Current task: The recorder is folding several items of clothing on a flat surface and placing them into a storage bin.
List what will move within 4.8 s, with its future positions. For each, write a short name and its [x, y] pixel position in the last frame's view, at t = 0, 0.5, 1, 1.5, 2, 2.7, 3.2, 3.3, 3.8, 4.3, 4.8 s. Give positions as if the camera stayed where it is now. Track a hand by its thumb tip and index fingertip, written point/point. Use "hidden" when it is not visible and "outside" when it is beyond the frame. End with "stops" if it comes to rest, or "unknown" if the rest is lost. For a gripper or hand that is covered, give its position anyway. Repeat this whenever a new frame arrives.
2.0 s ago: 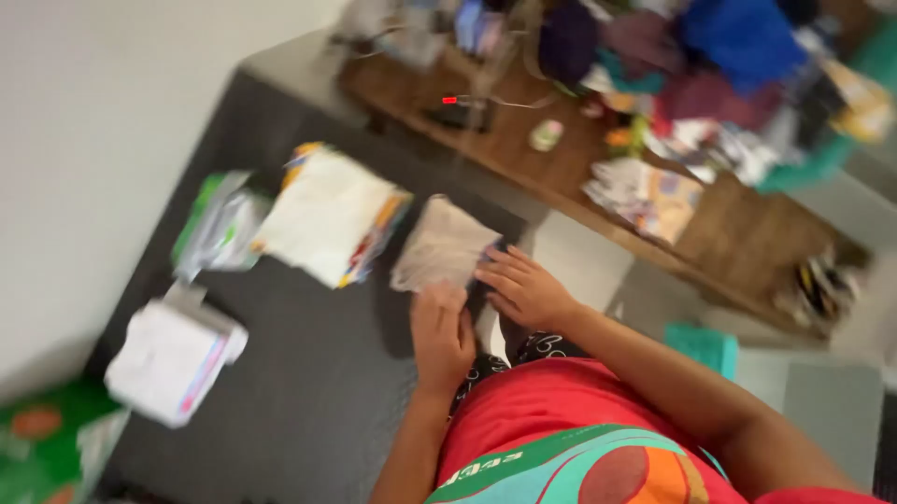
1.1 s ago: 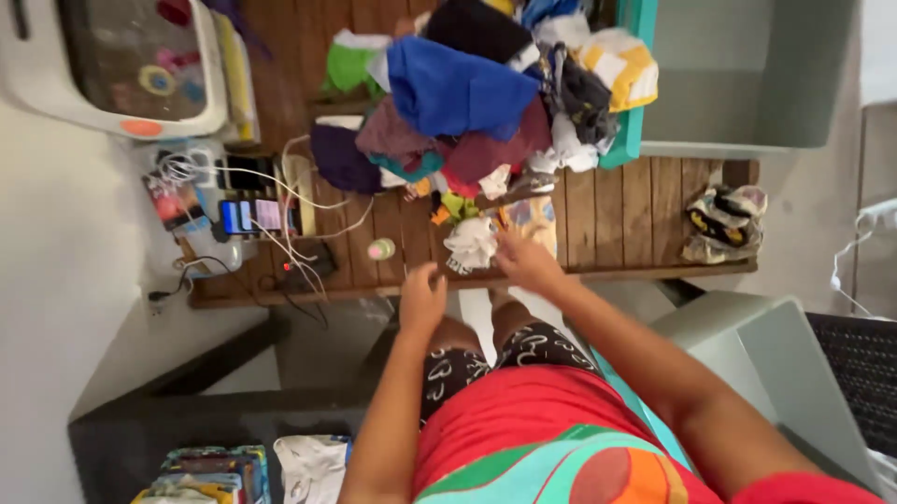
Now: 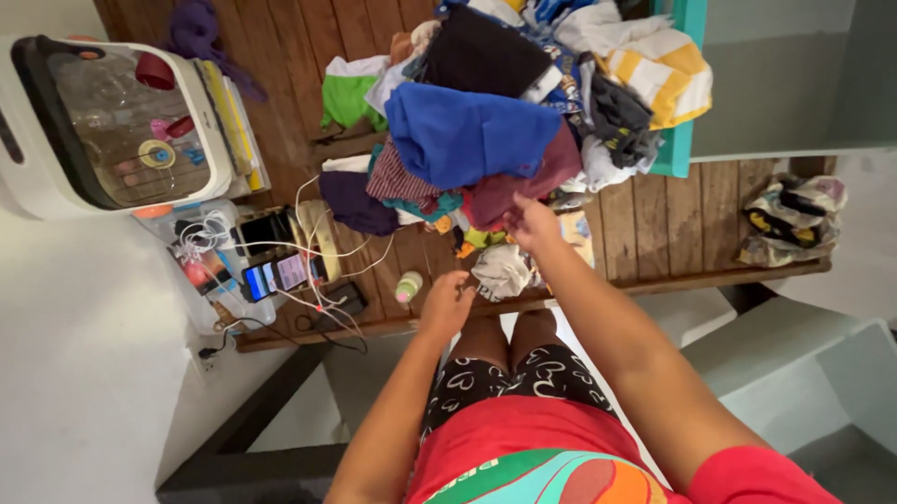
maroon printed T-shirt: [516, 188] [506, 304] outside outside outside outside outside outside outside outside outside
left hand: [472, 289]/[465, 274] [502, 347]/[507, 316] outside/[382, 497] outside outside outside outside outside outside outside outside
right hand: [517, 195]/[517, 198] [528, 343]/[518, 339] [448, 476]/[455, 457] outside outside outside outside outside outside outside outside

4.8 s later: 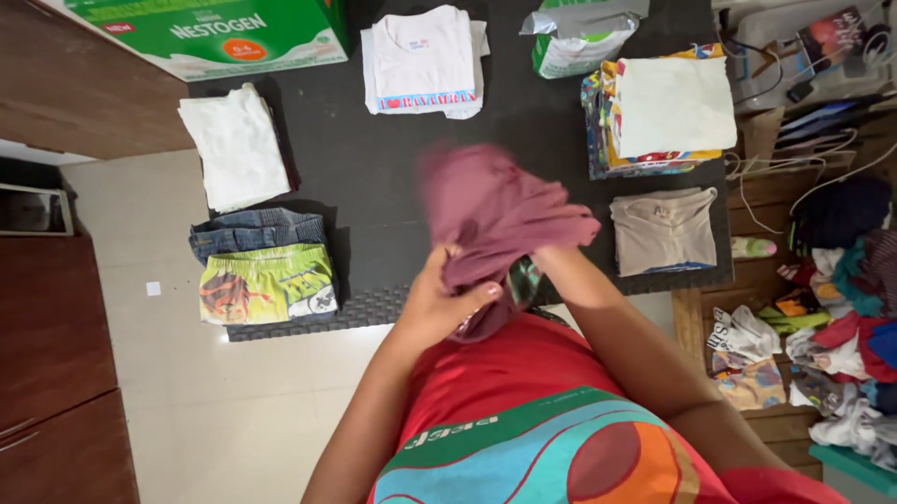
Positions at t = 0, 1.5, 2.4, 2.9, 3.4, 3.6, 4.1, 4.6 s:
maroon printed T-shirt: [498, 224] [492, 209] [476, 235] [473, 236] [459, 208] [434, 202] [447, 184] [488, 224]
left hand: [488, 281]/[486, 258] [468, 246]/[469, 255] [430, 228]/[438, 228] [447, 265]/[417, 214] [461, 213]/[449, 183] [433, 237]/[411, 188] [279, 161]/[241, 140] [380, 313]/[390, 301]
right hand: [481, 253]/[470, 223] [490, 272]/[479, 257] [476, 254]/[472, 241] [541, 261]/[519, 250] [488, 275]/[520, 231] [493, 272]/[505, 217] [683, 156]/[673, 132] [613, 293]/[604, 293]

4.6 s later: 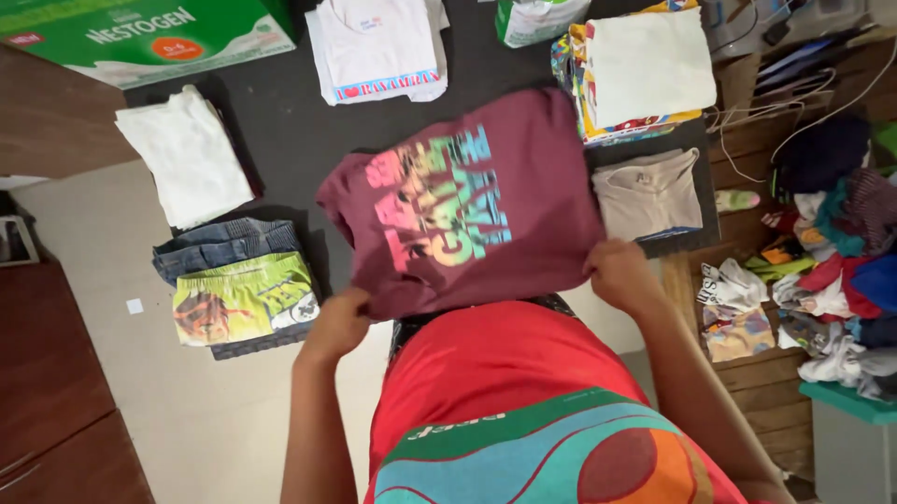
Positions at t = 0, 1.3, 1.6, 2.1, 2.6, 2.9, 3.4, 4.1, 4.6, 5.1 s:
maroon printed T-shirt: [462, 207] [468, 256] [471, 257] [465, 275] [396, 218] [422, 218] [416, 195] [383, 114] [453, 163] [443, 189]
left hand: [362, 312]/[371, 299] [365, 237]/[350, 253] [368, 235]/[377, 233] [345, 277]/[351, 278] [165, 200]/[163, 178] [205, 245]/[197, 222] [141, 234]/[140, 213] [87, 89]/[71, 90] [316, 298]/[311, 288] [378, 316]/[373, 319]
right hand: [597, 265]/[588, 266] [554, 206]/[564, 191] [578, 212]/[580, 211] [593, 217]/[586, 215] [642, 190]/[623, 146] [605, 240]/[611, 235] [735, 145]/[734, 134] [725, 18]/outside [646, 233]/[643, 220] [610, 255]/[605, 246]

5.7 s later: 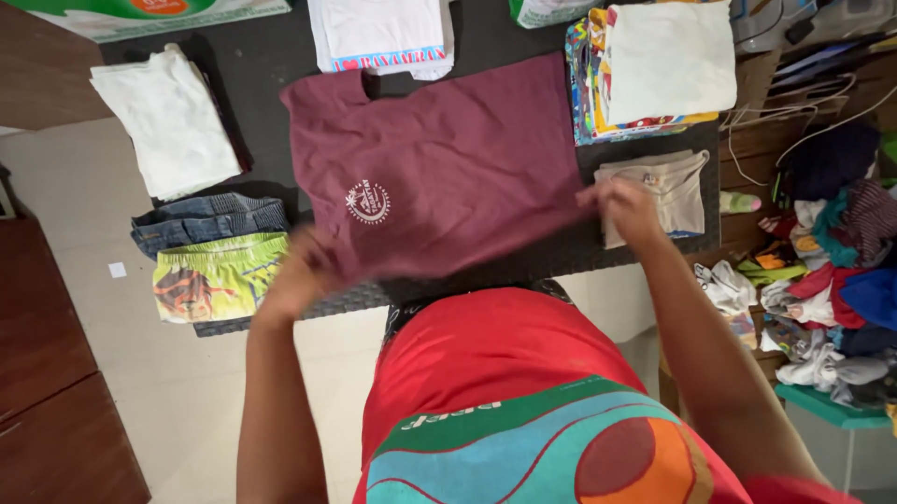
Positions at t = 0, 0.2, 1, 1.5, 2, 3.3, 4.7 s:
maroon printed T-shirt: [442, 171] [441, 162] [461, 215] [443, 121] [462, 172] [453, 188] [455, 195]
left hand: [338, 279]/[331, 245] [332, 240]/[313, 214] [195, 287]/[169, 267] [187, 150]/[161, 111] [315, 268]/[321, 261] [296, 202]/[352, 206] [324, 139]/[314, 147]
right hand: [607, 205]/[603, 206] [571, 187]/[595, 150] [737, 160]/[761, 150] [740, 109]/[768, 73] [609, 217]/[604, 209] [376, 209]/[381, 197] [538, 129]/[540, 116]

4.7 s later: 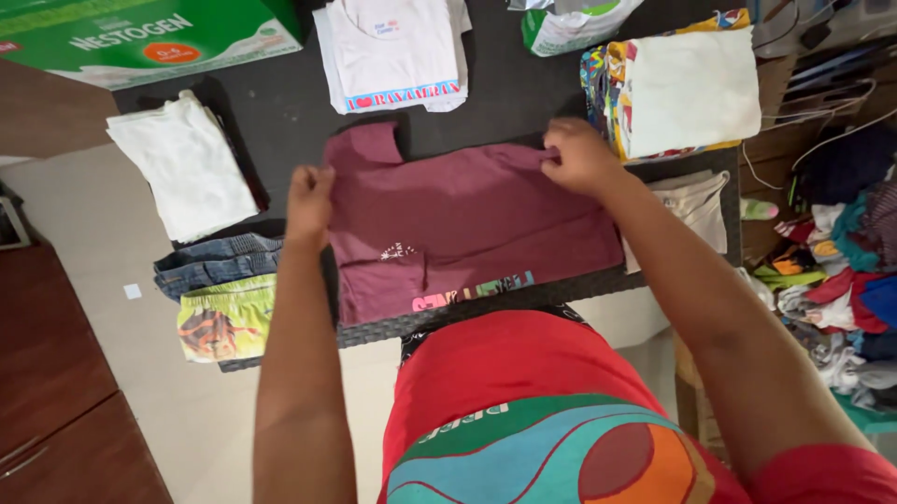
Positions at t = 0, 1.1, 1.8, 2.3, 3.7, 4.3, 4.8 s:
maroon printed T-shirt: [469, 224] [455, 215] [446, 218] [443, 222] [456, 244] stops
left hand: [337, 173]/[327, 181] [302, 217]/[295, 216] [305, 162]/[294, 161] [299, 174]/[281, 166] [321, 244]/[308, 223] [315, 236]/[318, 221] [355, 243]/[342, 236]
right hand: [551, 158]/[553, 144] [396, 264]/[378, 230] [436, 150]/[422, 130] [565, 158]/[564, 148] [404, 244]/[401, 217] [395, 307]/[385, 303] [378, 231]/[385, 203]

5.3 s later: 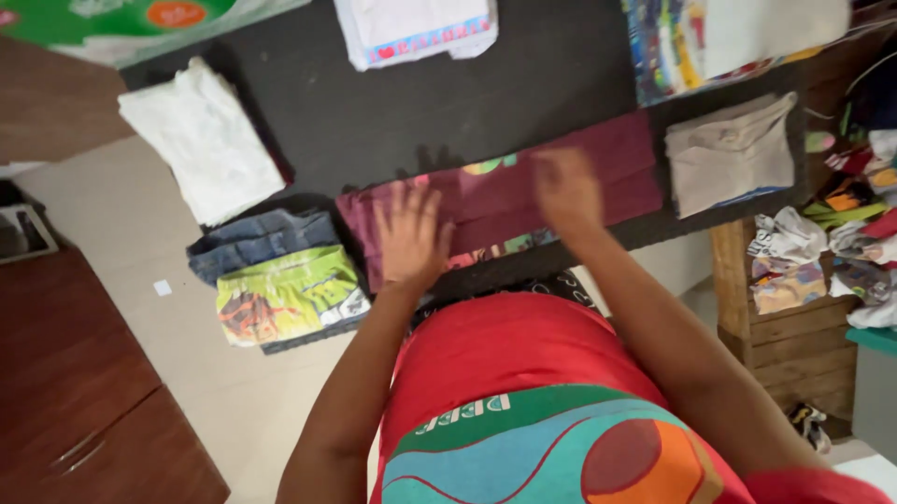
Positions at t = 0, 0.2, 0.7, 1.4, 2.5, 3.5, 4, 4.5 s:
maroon printed T-shirt: [502, 203] [499, 205] [512, 205] [505, 211] [470, 221] [454, 231] [445, 228] [457, 225]
left hand: [449, 224]/[433, 192] [489, 223]/[479, 182] [551, 218]/[530, 167] [495, 188]/[522, 185] [526, 232]/[507, 206] [445, 261]/[432, 236] [436, 274]/[407, 223] [441, 275]/[408, 199]
right hand: [540, 170]/[542, 157] [642, 155]/[657, 150] [645, 163]/[665, 158] [616, 193]/[625, 161] [560, 205]/[569, 166] [478, 263]/[479, 224] [451, 240]/[451, 194] [483, 222]/[496, 186]

